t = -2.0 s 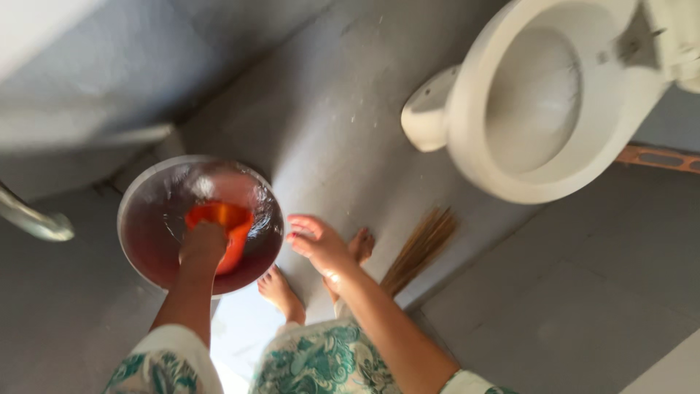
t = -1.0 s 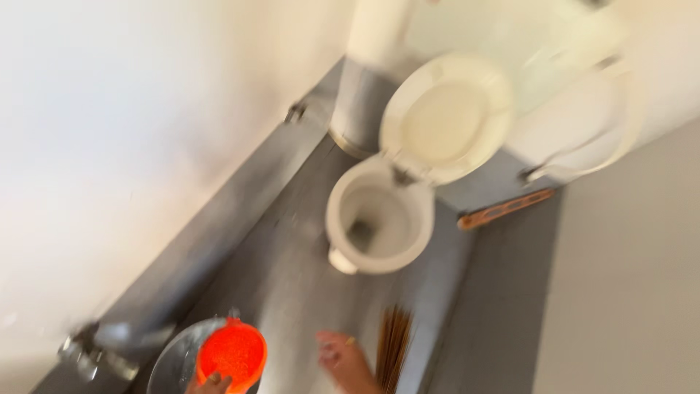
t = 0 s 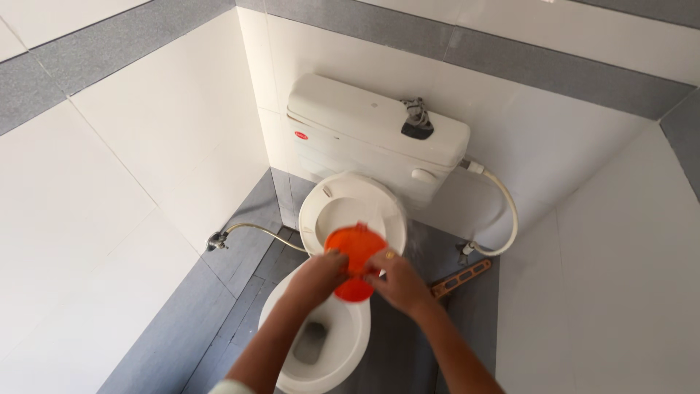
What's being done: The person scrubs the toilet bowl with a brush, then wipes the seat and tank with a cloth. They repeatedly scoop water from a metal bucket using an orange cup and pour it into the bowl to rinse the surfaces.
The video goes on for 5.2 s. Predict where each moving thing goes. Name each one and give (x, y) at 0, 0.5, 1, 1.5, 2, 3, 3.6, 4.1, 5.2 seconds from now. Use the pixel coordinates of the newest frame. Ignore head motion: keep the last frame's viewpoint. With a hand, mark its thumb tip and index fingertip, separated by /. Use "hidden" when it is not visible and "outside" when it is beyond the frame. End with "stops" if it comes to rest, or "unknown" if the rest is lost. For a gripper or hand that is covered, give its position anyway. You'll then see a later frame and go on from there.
orange plastic cup: (355, 260) (338, 297) (337, 266) (338, 164) (347, 55) (305, 100) (285, 159) (340, 207) (353, 366)
grey patterned cloth: (416, 118) (416, 118) (416, 118) (407, 96) (425, 56) (369, 38) (414, 49) (330, 63) hidden
white toilet seat ring: (352, 219) (352, 219) (352, 219) (352, 219) (352, 219) (352, 219) (352, 219) (363, 217) (333, 289)
left hand: (347, 276)/(341, 271) (338, 277)/(336, 278) (335, 258)/(326, 255) (346, 148)/(335, 145) (374, 75)/(369, 67) (303, 104)/(294, 104) (294, 149)/(287, 153) (354, 182)/(342, 157) (342, 337)/(297, 320)
right hand: (364, 278)/(367, 270) (350, 277)/(351, 274) (363, 246)/(363, 227) (396, 131)/(397, 119) (413, 95)/(410, 82) (364, 87)/(362, 82) (417, 95)/(414, 85) (333, 115)/(332, 111) unknown

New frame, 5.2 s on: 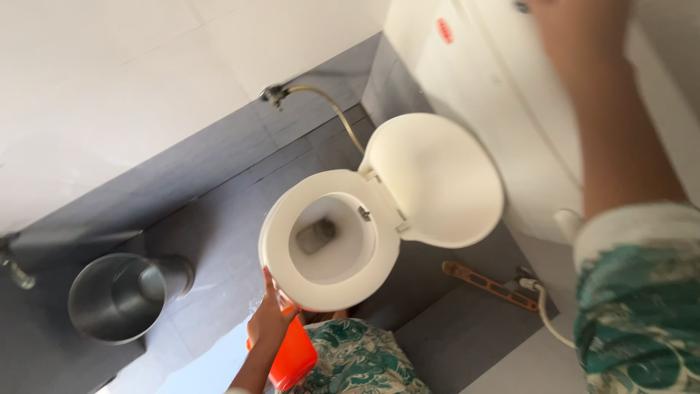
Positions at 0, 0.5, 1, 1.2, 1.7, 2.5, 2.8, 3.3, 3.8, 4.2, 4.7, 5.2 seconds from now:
orange plastic cup: (288, 352) (285, 277) (366, 136) (365, 145) (398, 152) (409, 165) (419, 168) (416, 172) (413, 164) (421, 165) (428, 168) (410, 163)
grey patterned cloth: hidden (604, 131) (514, 32) (634, 174) (632, 239) (552, 221) (543, 231) (511, 187) (520, 192) (565, 226) (537, 220) (544, 227)
left hand: (299, 311)/(265, 267) (288, 242)/(274, 244) (368, 154)/(368, 153) (373, 166)/(373, 164) (406, 173)/(405, 169) (413, 189)/(409, 181) (420, 190)/(415, 181) (419, 194)/(413, 184) (418, 183)/(411, 174) (426, 186)/(417, 178) (427, 187)/(420, 182) (411, 181)/(403, 169)

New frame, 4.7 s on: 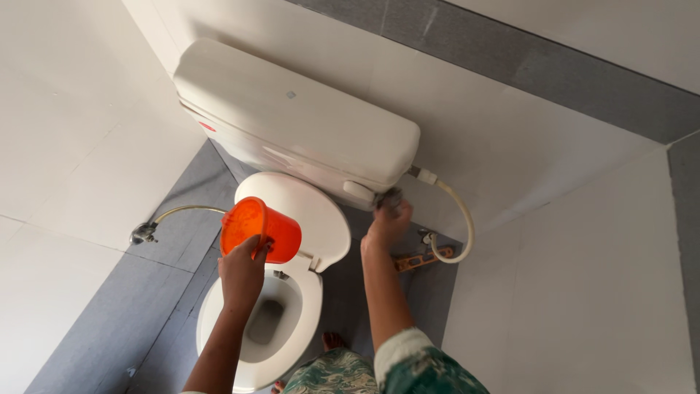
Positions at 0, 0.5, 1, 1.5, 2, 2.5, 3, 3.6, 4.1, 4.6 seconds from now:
orange plastic cup: (260, 231) (241, 238) (246, 234) (244, 235) (203, 240) (166, 230) (169, 241) (174, 245) (173, 274) (203, 271)
grey patterned cloth: (388, 200) (380, 207) (392, 204) (342, 213) (290, 89) (331, 104) (230, 48) (320, 156) (166, 94) (312, 185)
left hand: (266, 245)/(266, 242) (246, 250)/(242, 245) (251, 249)/(248, 244) (250, 251)/(250, 246) (213, 257)/(215, 251) (182, 245)/(182, 234) (185, 253)/(186, 243) (190, 257)/(193, 246) (190, 286)/(196, 276) (217, 283)/(222, 275)
right hand: (384, 199)/(395, 197) (378, 207)/(386, 198) (399, 200)/(398, 194) (351, 209)/(353, 202) (258, 125)/(270, 82) (284, 130)/(316, 90) (198, 98)/(214, 39) (323, 183)/(304, 171) (187, 127)/(176, 113) (316, 200)/(316, 194)

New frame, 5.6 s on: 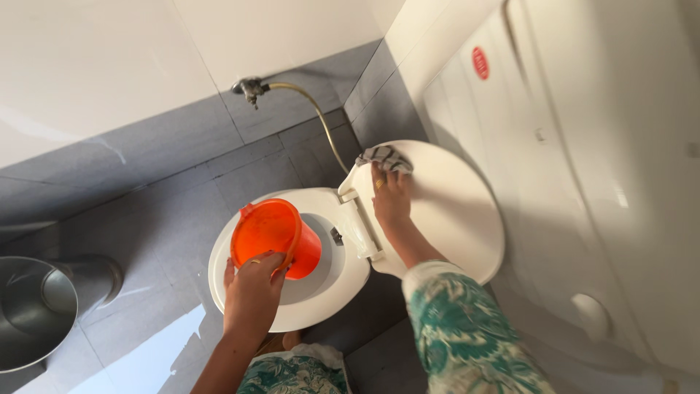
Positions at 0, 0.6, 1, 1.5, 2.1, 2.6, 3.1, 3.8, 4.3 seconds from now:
orange plastic cup: (276, 239) (260, 247) (254, 248) (248, 264) (271, 276) (271, 279) (266, 280) (250, 287) (233, 289)
grey patterned cloth: (385, 160) (366, 159) (408, 256) (410, 235) (423, 161) (440, 255) (397, 251) (388, 152) (371, 201)
left hand: (281, 270)/(285, 259) (267, 278)/(269, 267) (261, 277)/(263, 267) (257, 294)/(258, 285) (274, 308)/(276, 296) (274, 310)/(276, 299) (272, 309)/(271, 299) (253, 319)/(257, 308) (236, 323)/(239, 312)
right hand: (378, 201)/(381, 170) (368, 183)/(363, 167) (409, 268)/(411, 249) (404, 256)/(401, 238) (400, 199)/(413, 163) (432, 276)/(435, 250) (393, 270)/(393, 254) (377, 176)/(372, 157) (363, 221)/(362, 215)

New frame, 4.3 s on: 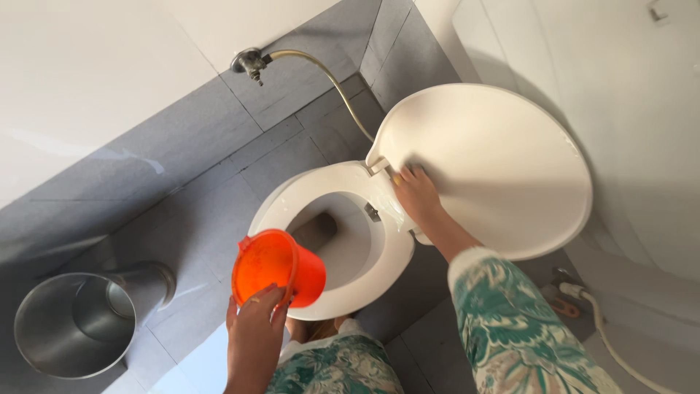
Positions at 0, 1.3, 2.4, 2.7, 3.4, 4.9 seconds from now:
orange plastic cup: (277, 269) (273, 270) (168, 296) (162, 304) (165, 290) (185, 274)
grey patterned cloth: (411, 169) (370, 268) (269, 222) (306, 182) (349, 170) (368, 276)
left hand: (284, 304)/(285, 292) (278, 300)/(282, 290) (177, 323)/(176, 314) (171, 332)/(169, 323) (170, 319)/(168, 308) (190, 303)/(190, 294)
right hand: (404, 191)/(402, 184) (375, 272)/(375, 272) (287, 217)/(283, 211) (318, 189)/(316, 189) (354, 170)/(353, 167) (368, 277)/(370, 277)

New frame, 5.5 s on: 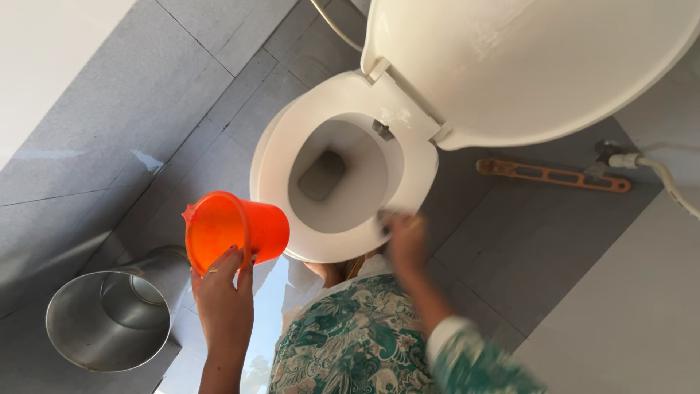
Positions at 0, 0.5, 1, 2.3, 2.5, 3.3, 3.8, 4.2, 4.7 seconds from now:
orange plastic cup: (234, 232) (223, 233) (231, 231) (205, 267) (205, 265) (243, 260) (239, 254) (241, 244) (236, 238)
grey patterned cloth: (388, 221) (355, 252) (344, 253) (401, 119) (441, 183) (401, 242) (413, 222) (432, 129) (535, 129)
left hand: (248, 264)/(249, 255) (240, 261)/(237, 254) (245, 260)/(245, 251) (222, 294)/(222, 281) (224, 290)/(223, 277) (261, 287)/(262, 276) (260, 283)/(260, 271) (263, 278)/(262, 267) (260, 272)/(255, 256)
right hand: (389, 217)/(388, 224) (360, 243)/(366, 247) (347, 249)/(343, 249) (410, 121)/(405, 113) (454, 177)/(443, 170) (401, 242)/(395, 239) (418, 215)/(415, 221) (444, 138)/(444, 131) (549, 137)/(544, 123)

